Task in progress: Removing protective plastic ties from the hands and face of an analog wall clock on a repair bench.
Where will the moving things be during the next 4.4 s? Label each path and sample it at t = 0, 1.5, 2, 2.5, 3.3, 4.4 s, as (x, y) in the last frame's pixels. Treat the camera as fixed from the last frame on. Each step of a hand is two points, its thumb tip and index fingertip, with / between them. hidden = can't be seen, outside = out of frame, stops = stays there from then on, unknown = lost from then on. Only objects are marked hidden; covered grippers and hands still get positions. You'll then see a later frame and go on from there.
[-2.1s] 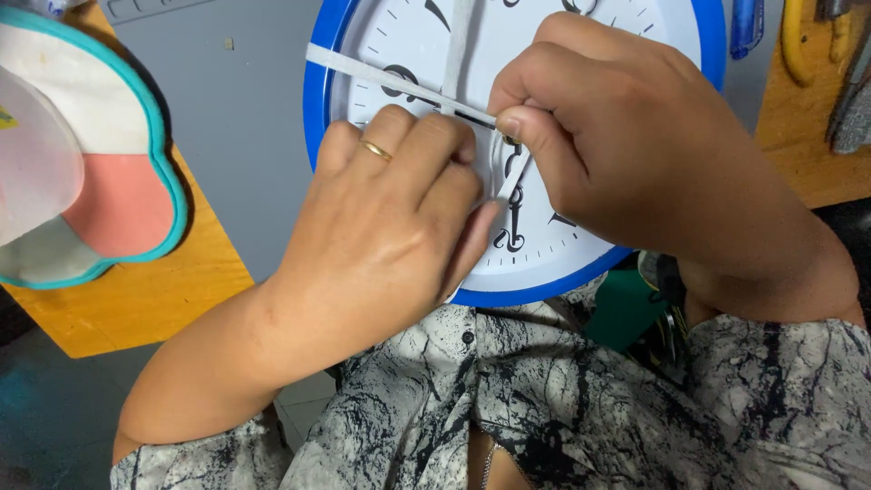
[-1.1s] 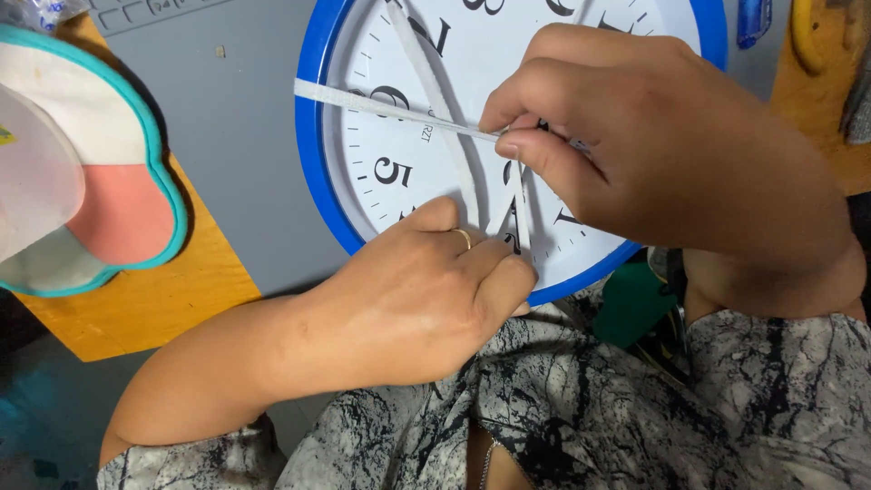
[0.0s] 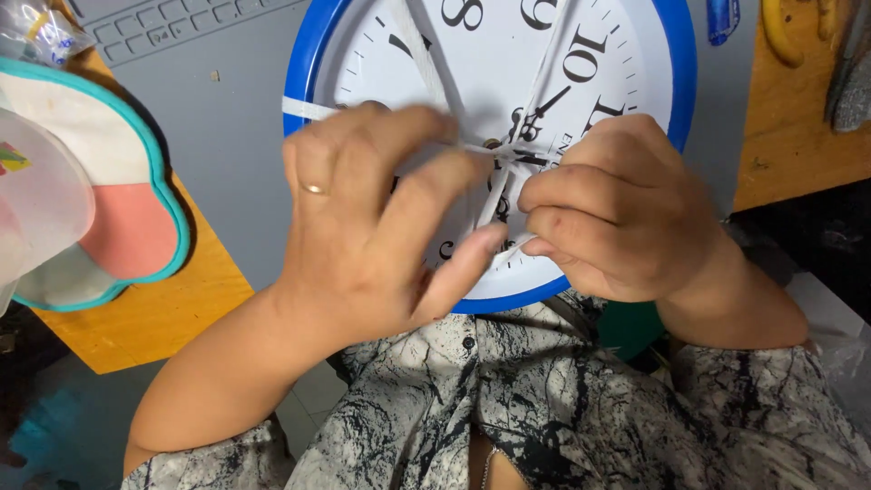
blue-rimmed wall clock: (490, 136) (513, 153) (522, 165) (530, 166) (498, 181) (477, 169)
flat white lace tie: (504, 154) (537, 177) (576, 198) (581, 193) (517, 163) (505, 168)
left hand: (491, 225)/(470, 168) (557, 237)/(488, 178) (511, 201)/(494, 228) (535, 185)/(504, 211) (508, 190)/(496, 180) (503, 177)/(483, 167)
right hand: (520, 233)/(539, 219) (853, 335)/(771, 297) outside/(858, 283) outside/(855, 265) (863, 61)/(845, 118) (534, 180)/(545, 174)

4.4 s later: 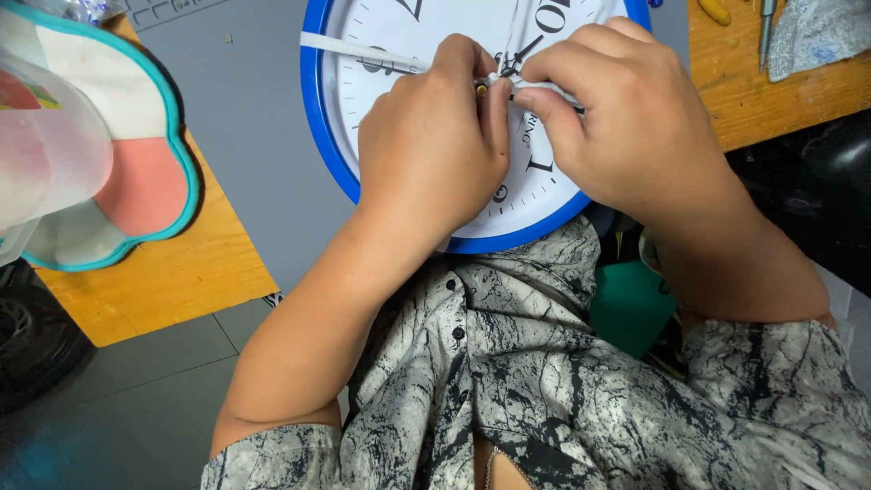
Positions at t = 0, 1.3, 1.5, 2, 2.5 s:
blue-rimmed wall clock: (476, 84) (454, 60) stops
flat white lace tie: (501, 82) (476, 56) (476, 57) (474, 62) (465, 65)
left hand: (499, 84)/(481, 81) (437, 115)/(476, 40) (475, 97)/(476, 47) (454, 82)/(476, 53) (411, 78)/(419, 71)
right hand: (527, 94)/(537, 89) (473, 155)/(470, 168) (443, 211)/(456, 236) (483, 330)/(433, 339) (522, 123)/(506, 104)

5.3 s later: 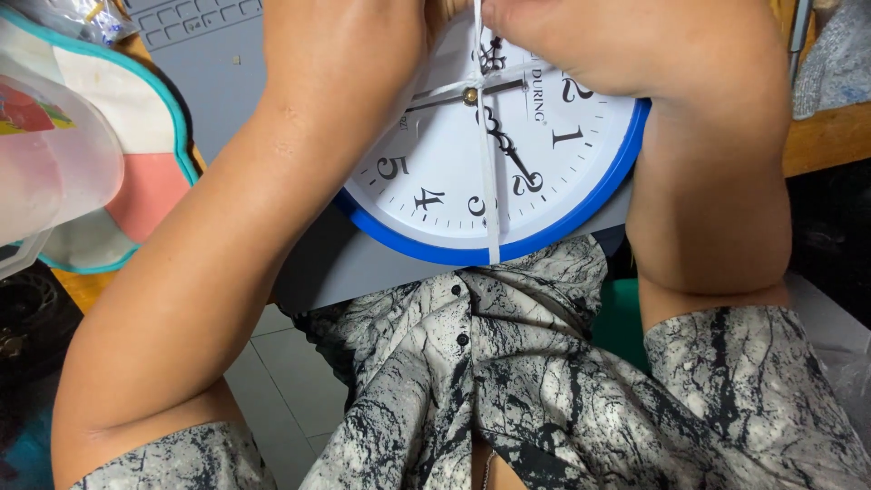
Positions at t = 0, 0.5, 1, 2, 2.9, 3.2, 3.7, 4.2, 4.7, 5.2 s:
flat white lace tie: hidden (478, 90) (475, 84) (479, 73) (477, 74) (488, 73) (494, 84) (503, 91) (518, 92) (491, 101)

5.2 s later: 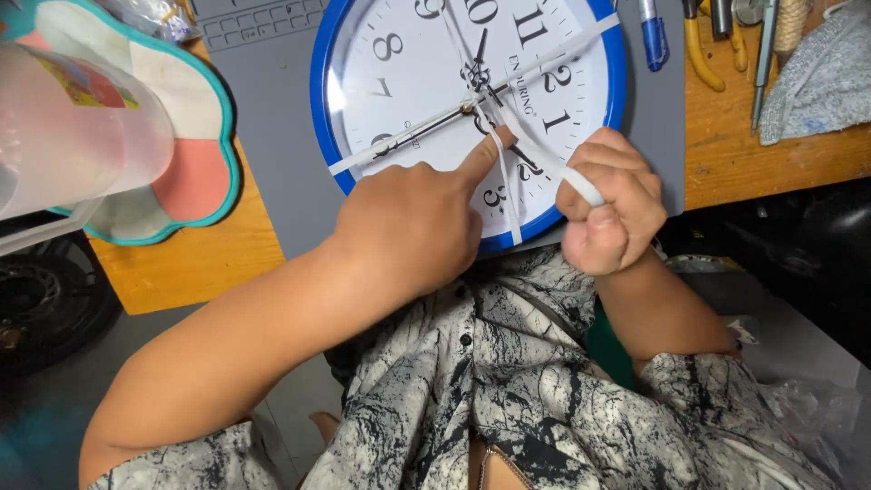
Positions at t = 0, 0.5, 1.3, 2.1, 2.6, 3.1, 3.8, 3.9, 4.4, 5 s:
blue-rimmed wall clock: (468, 103) (465, 108) (458, 110) (445, 107) (453, 98) (451, 100) (448, 84) (445, 84) (444, 89) (452, 86)
flat white lace tie: (490, 99) (496, 129) (460, 102) (447, 101) (450, 87) (454, 86) (447, 69) (445, 69) (442, 76) (445, 56)
left hand: (470, 212)/(502, 124) (474, 155)/(473, 150) outside/(365, 23) outside/(373, 34) outside/(399, 6) outside/(405, 25) outside/(393, 13) outside outside/(394, 17) (402, 4)/outside
right hand: (596, 206)/(569, 197) (657, 147)/(623, 161) (571, 98)/(567, 79) (451, 49)/(449, 55) (437, 42)/(440, 47) (440, 40)/(440, 46) (446, 13)/(444, 28) (451, 25)/(434, 37) (435, 8)/(425, 28) (467, 14)/outside

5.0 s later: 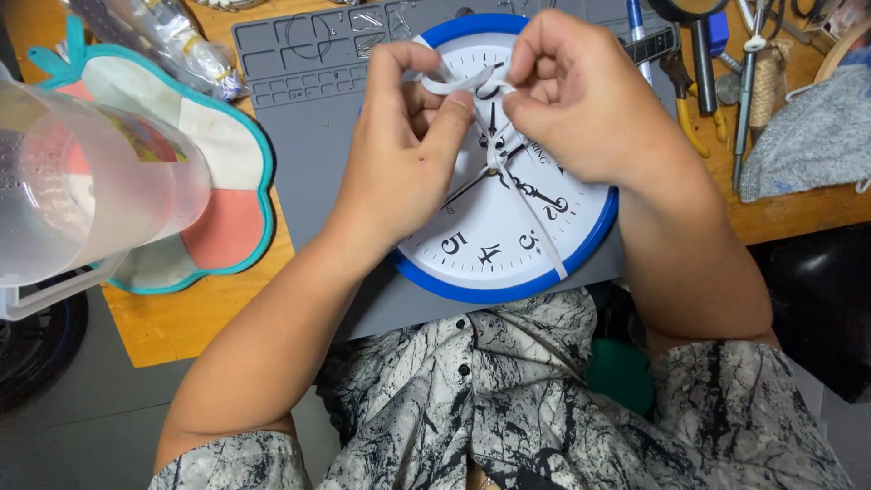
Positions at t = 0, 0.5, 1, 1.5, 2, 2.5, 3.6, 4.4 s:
blue-rimmed wall clock: (490, 159) (495, 155) (491, 161) (495, 159) (502, 163) (498, 176) (479, 192) (488, 199)
flat white lace tie: (490, 136) (525, 151) (522, 159) (526, 153) (530, 157) (547, 183) (543, 211) (517, 211)
left hand: (461, 96)/(439, 77) (504, 144)/(486, 131) (515, 174)/(512, 143) (516, 170)/(513, 140) (512, 159)/(527, 139) (485, 183)/(513, 168) (476, 211)/(492, 202) (498, 208)/(503, 200)
right hand: (506, 100)/(514, 79) (555, 155)/(584, 143) (626, 149)/(626, 129) (607, 162)/(597, 147) (665, 201)/(651, 192) (676, 228)/(665, 208) (692, 190)/(702, 158) (571, 216)/(587, 191)

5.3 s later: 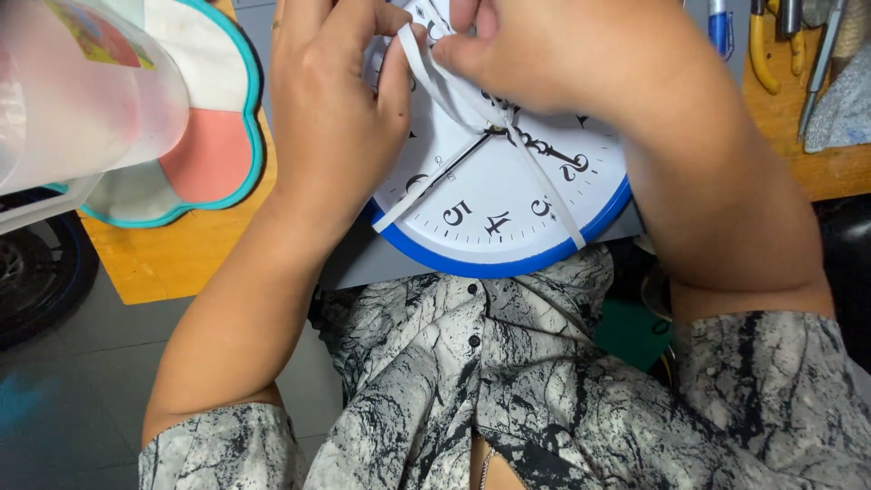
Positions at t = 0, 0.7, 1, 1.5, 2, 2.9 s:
blue-rimmed wall clock: hidden (497, 95) (506, 87) (509, 90) (508, 100) (479, 113)
flat white lace tie: (476, 109) (465, 87) (476, 77) (491, 75) (480, 89) (474, 108)
left hand: (403, 29)/(390, 43) (386, 6)/(378, 17) (388, 0)/(382, 14) outside/(387, 18) outside/(364, 23) outside/(337, 28)

